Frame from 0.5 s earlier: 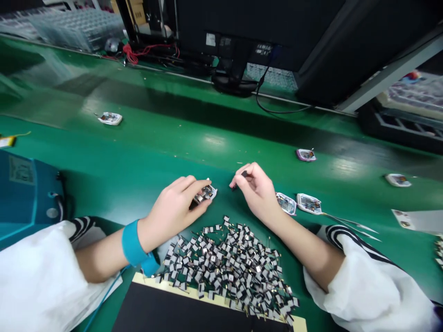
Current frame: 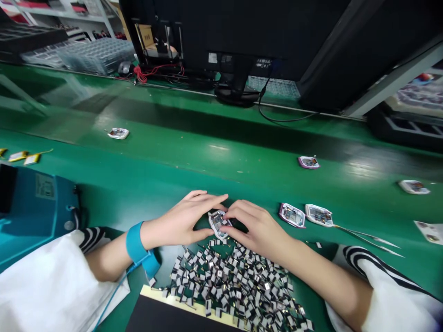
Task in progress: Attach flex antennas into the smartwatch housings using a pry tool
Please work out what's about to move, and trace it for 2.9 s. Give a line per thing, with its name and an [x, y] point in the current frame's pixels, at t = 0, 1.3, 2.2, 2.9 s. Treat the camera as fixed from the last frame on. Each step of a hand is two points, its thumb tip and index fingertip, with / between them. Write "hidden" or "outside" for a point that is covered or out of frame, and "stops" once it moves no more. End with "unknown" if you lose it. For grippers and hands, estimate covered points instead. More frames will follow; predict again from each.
white smartwatch housing: [219, 224] [215, 206] stops
left hand: [213, 231]/[231, 196] [213, 214]/[218, 210] stops
right hand: [224, 229]/[226, 222] [213, 222]/[212, 192] [216, 218]/[214, 200] [215, 215]/[215, 199]

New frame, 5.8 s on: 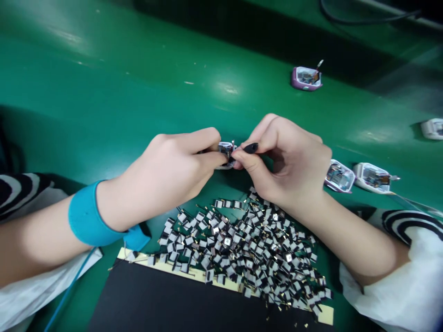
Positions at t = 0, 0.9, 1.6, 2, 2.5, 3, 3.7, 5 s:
white smartwatch housing: [224, 155] [234, 154] [213, 155] [214, 156] [204, 148] [239, 163] [227, 145] [219, 143]
black pry tool: [246, 149] [270, 143] [255, 155] [244, 152] [303, 138] hidden hidden [242, 135]
left hand: [217, 159]/[212, 171] [228, 168]/[232, 145] [229, 168]/[229, 133] [230, 167]/[230, 138] [218, 165]/[219, 128] [222, 171]/[253, 111] [222, 167]/[231, 96] [220, 167]/[218, 111]
right hand: [235, 151]/[259, 164] [251, 155]/[288, 162] [243, 155]/[269, 171] [237, 150]/[258, 166] [277, 134]/[309, 143] [234, 158]/[237, 157] [230, 139]/[230, 148] [221, 133]/[225, 144]

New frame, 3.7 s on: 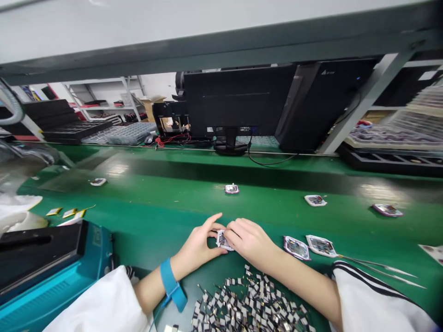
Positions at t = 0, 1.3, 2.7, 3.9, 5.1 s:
white smartwatch housing: [224, 240] [221, 239] [180, 194] [173, 201] [173, 201]
purple smartwatch housing: [231, 189] [231, 189] [214, 188] [229, 258] [227, 251]
left hand: [227, 251]/[223, 215] [226, 252]/[219, 221] [188, 197]/[179, 186] [208, 292]/[204, 294] [190, 272]/[195, 276]
right hand: [227, 234]/[229, 239] [223, 231]/[226, 237] [218, 188]/[219, 181] [233, 246]/[225, 240] [233, 259]/[231, 248]

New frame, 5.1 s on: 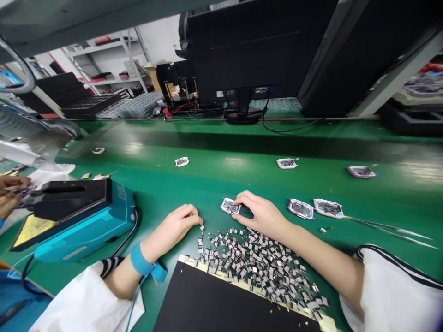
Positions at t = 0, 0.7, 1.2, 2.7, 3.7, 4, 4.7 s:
small flex antenna: [202, 227] [197, 215] [196, 221] [227, 204] stops
left hand: [197, 221]/[202, 225] [193, 220]/[198, 213] [192, 223]/[197, 225] [224, 208]/[226, 207] stops
right hand: [236, 215]/[235, 206] [234, 214]/[232, 201] [234, 214]/[232, 203] [228, 211]/[225, 195] stops

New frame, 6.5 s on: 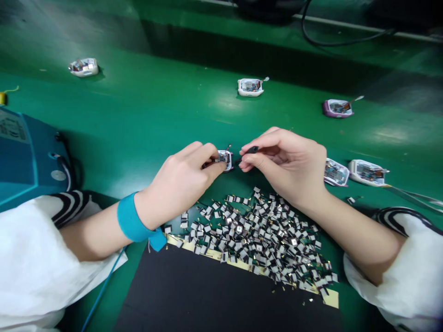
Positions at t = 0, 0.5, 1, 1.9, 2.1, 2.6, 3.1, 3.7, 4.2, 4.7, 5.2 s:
black pry tool: [247, 153] [238, 161] [236, 162] [236, 156] [237, 154] [256, 148] [255, 149] [254, 149] [250, 153] [239, 160] [239, 157]
left hand: [218, 167]/[224, 167] [218, 167]/[217, 170] [217, 165]/[214, 172] [216, 163]/[215, 171] [217, 162]/[217, 167] [222, 163]/[221, 167] [224, 164]/[228, 165] [220, 163]/[227, 166] [222, 164]/[226, 165] [222, 163]/[227, 167] [217, 162]/[216, 169]
right hand: [244, 157]/[246, 155] [235, 165]/[234, 165] [232, 164]/[238, 171] [225, 165]/[243, 168] [232, 156]/[249, 161] [251, 146]/[266, 153] [251, 147]/[268, 156] [250, 147]/[268, 156] [243, 156]/[262, 158] [231, 169]/[247, 166] [226, 167]/[248, 167]

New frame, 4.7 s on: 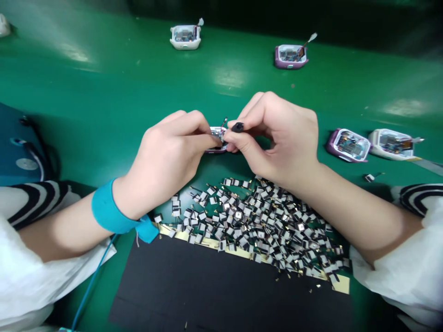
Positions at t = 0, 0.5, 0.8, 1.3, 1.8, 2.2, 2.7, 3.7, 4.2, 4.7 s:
black pry tool: [233, 131] [233, 127] [230, 128] [262, 102] [241, 111] [242, 113] [241, 114] [241, 123] [240, 126] [245, 121]
left hand: [214, 139]/[221, 146] [209, 139]/[209, 149] [208, 138]/[205, 150] [211, 139]/[217, 143] [213, 138]/[222, 143] [213, 140]/[222, 141] [212, 139]/[221, 140] [215, 139]/[221, 142] [213, 135]/[208, 146] [211, 135]/[213, 144]
right hand: [222, 142]/[245, 139] [217, 141]/[246, 141] [214, 143]/[245, 142] [256, 99]/[269, 111] [234, 111]/[252, 118] [234, 112]/[251, 120] [232, 116]/[251, 118] [228, 136]/[250, 135] [233, 129]/[248, 139] [234, 127]/[258, 135]

